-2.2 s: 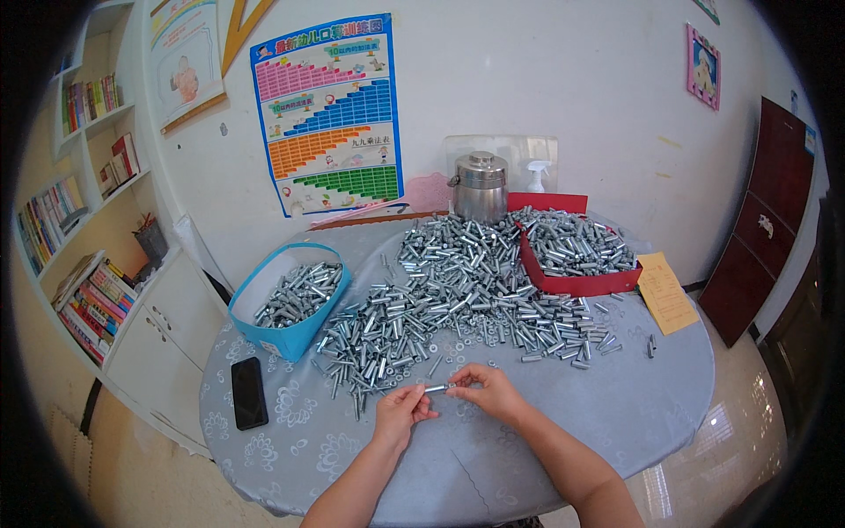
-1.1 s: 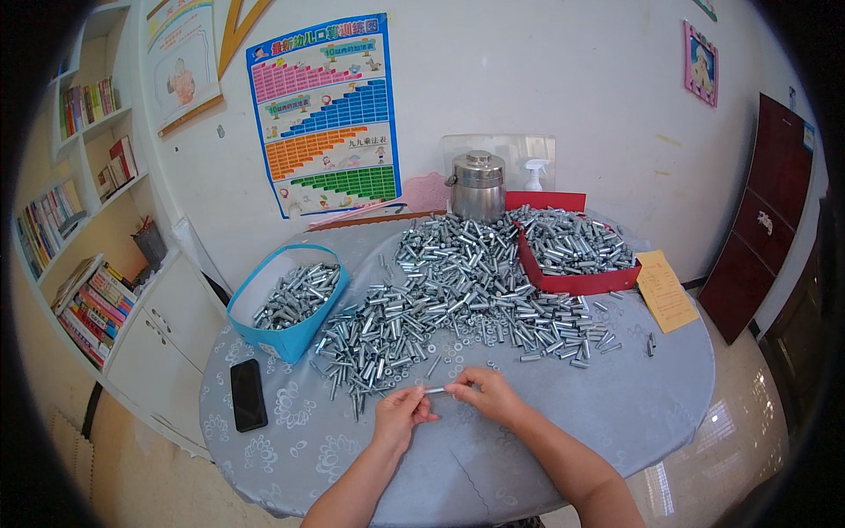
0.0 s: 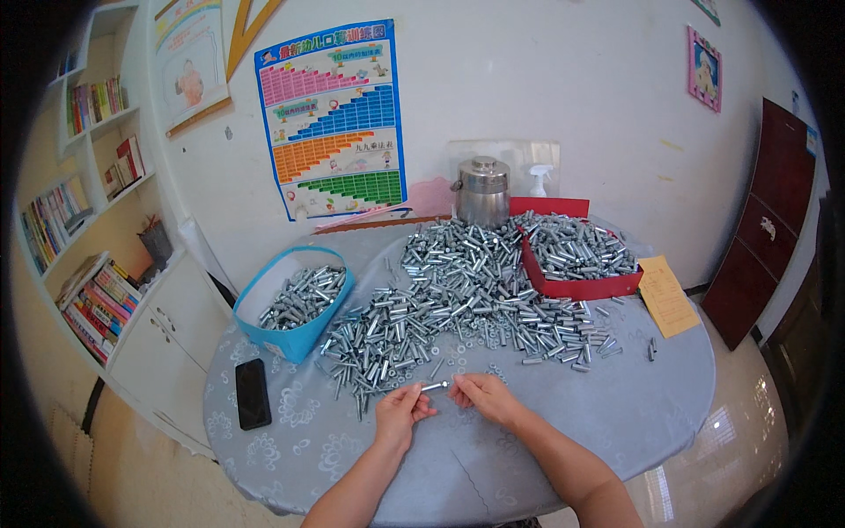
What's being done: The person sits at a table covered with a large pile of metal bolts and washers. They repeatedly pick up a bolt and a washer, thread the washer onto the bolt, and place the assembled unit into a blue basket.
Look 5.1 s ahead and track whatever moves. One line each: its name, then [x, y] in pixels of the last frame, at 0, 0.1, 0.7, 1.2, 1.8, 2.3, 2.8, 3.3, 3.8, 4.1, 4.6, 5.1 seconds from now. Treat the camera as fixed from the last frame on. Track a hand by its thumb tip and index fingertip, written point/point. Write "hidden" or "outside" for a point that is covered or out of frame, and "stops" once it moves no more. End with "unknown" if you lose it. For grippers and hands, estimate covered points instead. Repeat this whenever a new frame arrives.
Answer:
silver sleeved bolt: hidden hidden hidden hidden hidden hidden [433, 372] [426, 383] [430, 384] [443, 390] [440, 388] [427, 384]
left hand: [415, 387]/[424, 387] [415, 387]/[424, 387] [320, 334]/[323, 331] [330, 322]/[326, 310] [359, 356]/[356, 353] [401, 370]/[398, 361] [431, 377]/[430, 373] [433, 388]/[429, 381] [425, 386]/[426, 377] [444, 398]/[444, 380] [436, 392]/[438, 386] [434, 390]/[429, 385]
right hand: [456, 381]/[451, 388] [454, 382]/[450, 387] [462, 385]/[465, 383] [467, 388]/[468, 386] [465, 381]/[467, 379] [475, 364]/[476, 363] [474, 369]/[474, 363] [450, 403]/[446, 391] [459, 381]/[463, 369] [458, 382]/[460, 369] [461, 380]/[465, 361] [454, 397]/[452, 386]

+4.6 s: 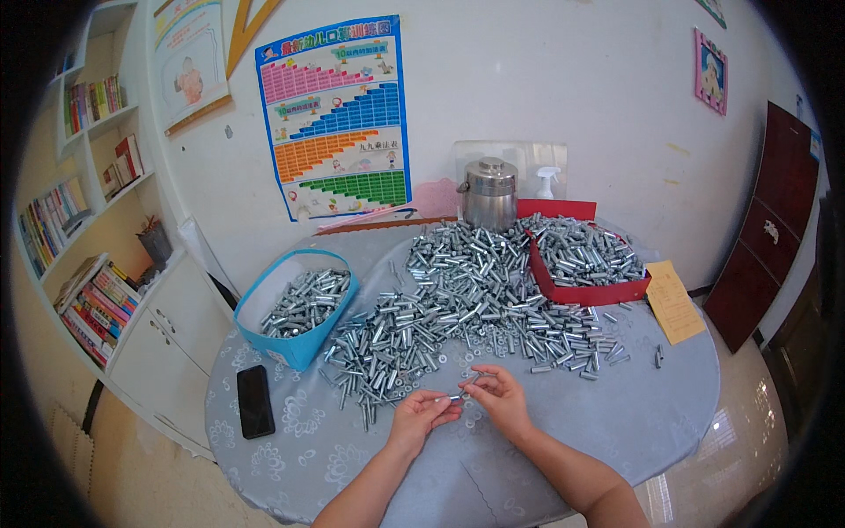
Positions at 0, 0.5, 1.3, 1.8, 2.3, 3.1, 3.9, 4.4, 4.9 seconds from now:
left hand: [444, 401]/[446, 395] [442, 399]/[438, 394] [429, 394]/[430, 393] stops
right hand: [470, 389]/[474, 369] [463, 407]/[461, 395] [465, 397]/[467, 394] [463, 397]/[462, 387] [488, 360]/[491, 352] [466, 386]/[462, 379] [475, 380]/[474, 368] [471, 383]/[472, 376] [465, 386]/[463, 377]

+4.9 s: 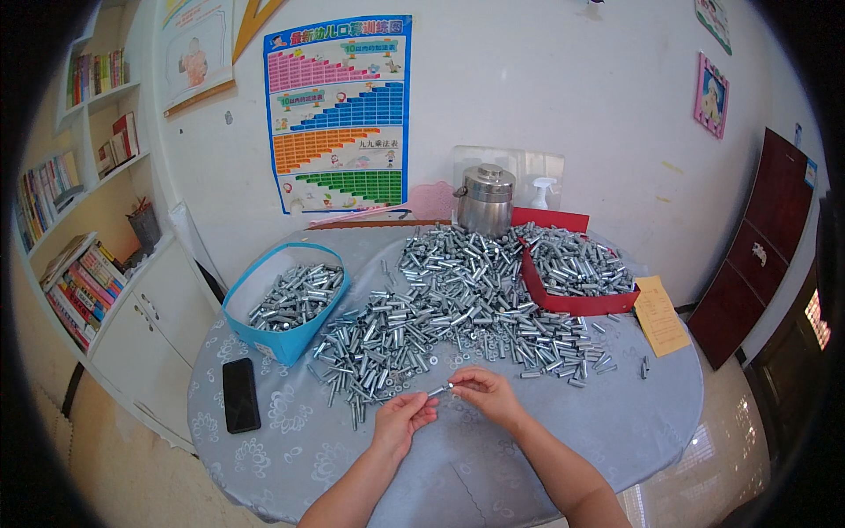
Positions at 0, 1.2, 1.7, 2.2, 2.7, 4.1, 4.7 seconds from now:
silver sleeved bolt: [438, 391] [425, 386] [371, 363] hidden hidden hidden hidden
left hand: [421, 396]/[425, 397] [413, 391]/[414, 391] [358, 369]/[358, 370] [309, 321]/[303, 312] [369, 405]/[371, 398] [408, 392]/[408, 387] [427, 402]/[431, 395]
right hand: [456, 389]/[454, 380] [470, 373]/[459, 397] [484, 392]/[485, 382] [483, 391]/[485, 385] [482, 391]/[484, 384] [484, 374]/[485, 366] [450, 403]/[446, 393]

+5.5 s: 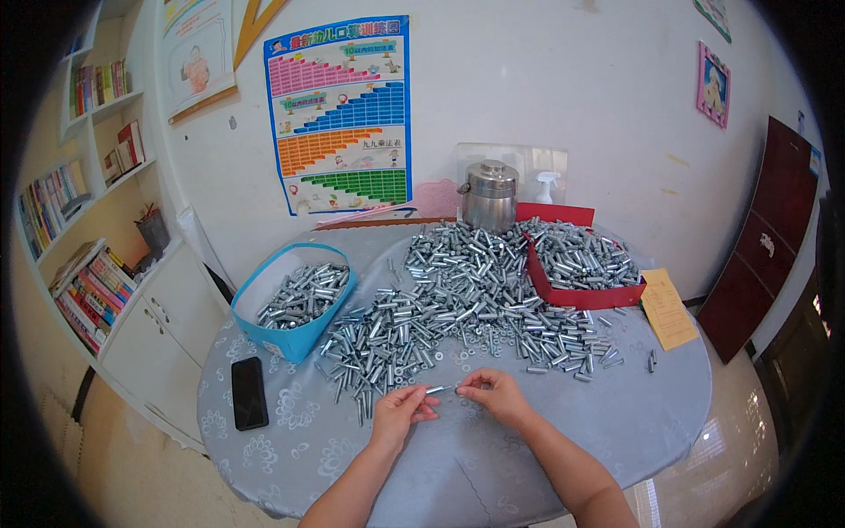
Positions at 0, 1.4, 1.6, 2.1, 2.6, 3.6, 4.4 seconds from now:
right hand: [461, 393]/[463, 388] [499, 369]/[499, 362] [486, 361]/[487, 355] [467, 369]/[469, 365] [452, 390]/[449, 381] [464, 395]/[464, 383] [458, 394]/[461, 395]

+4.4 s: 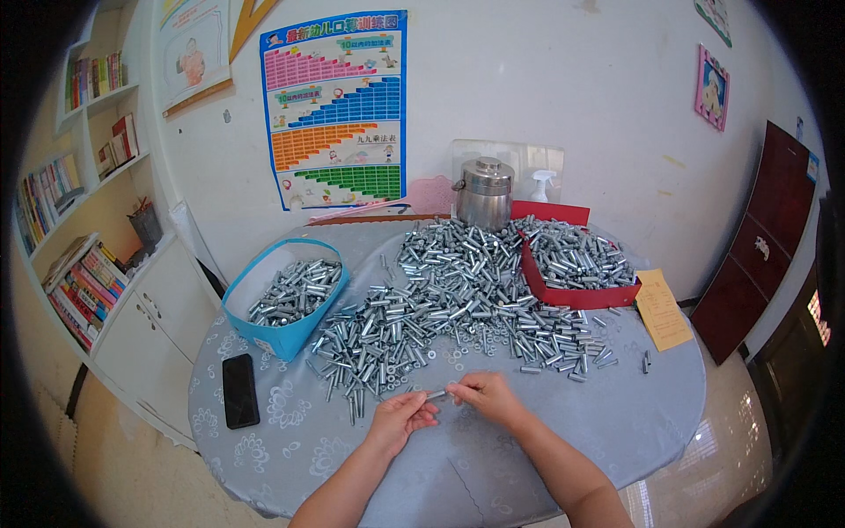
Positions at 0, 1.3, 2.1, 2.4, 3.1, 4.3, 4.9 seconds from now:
silver sleeved bolt: hidden hidden hidden hidden [405, 398] [426, 400] [418, 394]
left hand: [419, 395]/[429, 395] [410, 389]/[421, 386] [304, 303]/[301, 292] [363, 361]/[356, 360] [405, 402]/[397, 401] [430, 409]/[423, 403] [424, 402]/[417, 391]
right hand: [451, 393]/[454, 394] [454, 380]/[445, 388] [464, 371]/[452, 375] [468, 368]/[457, 371] [462, 379]/[455, 375] [445, 398]/[443, 388] [459, 395]/[464, 387]

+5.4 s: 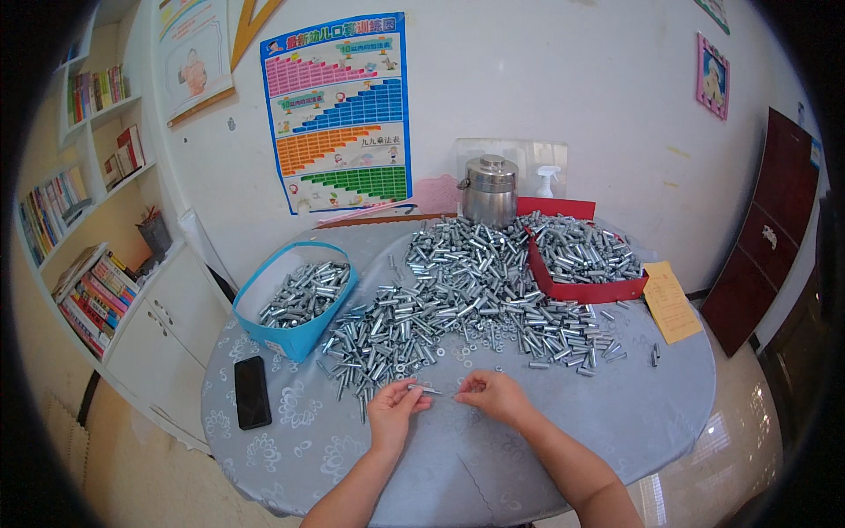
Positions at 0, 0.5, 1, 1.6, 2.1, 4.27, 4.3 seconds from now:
silver sleeved bolt: [424, 388] [433, 392] [408, 371] [407, 371] [415, 377] [438, 389] [438, 389]
left hand: [417, 390]/[416, 381] [418, 391]/[425, 390] [392, 377]/[397, 375] [393, 379]/[398, 377] [399, 383]/[406, 382] [421, 392]/[426, 393] [419, 391]/[425, 392]
right hand: [459, 400]/[464, 393] [450, 393]/[450, 390] [442, 380]/[443, 374] [432, 364]/[433, 360] [431, 364]/[427, 363] [463, 379]/[460, 389] [462, 377]/[457, 386]

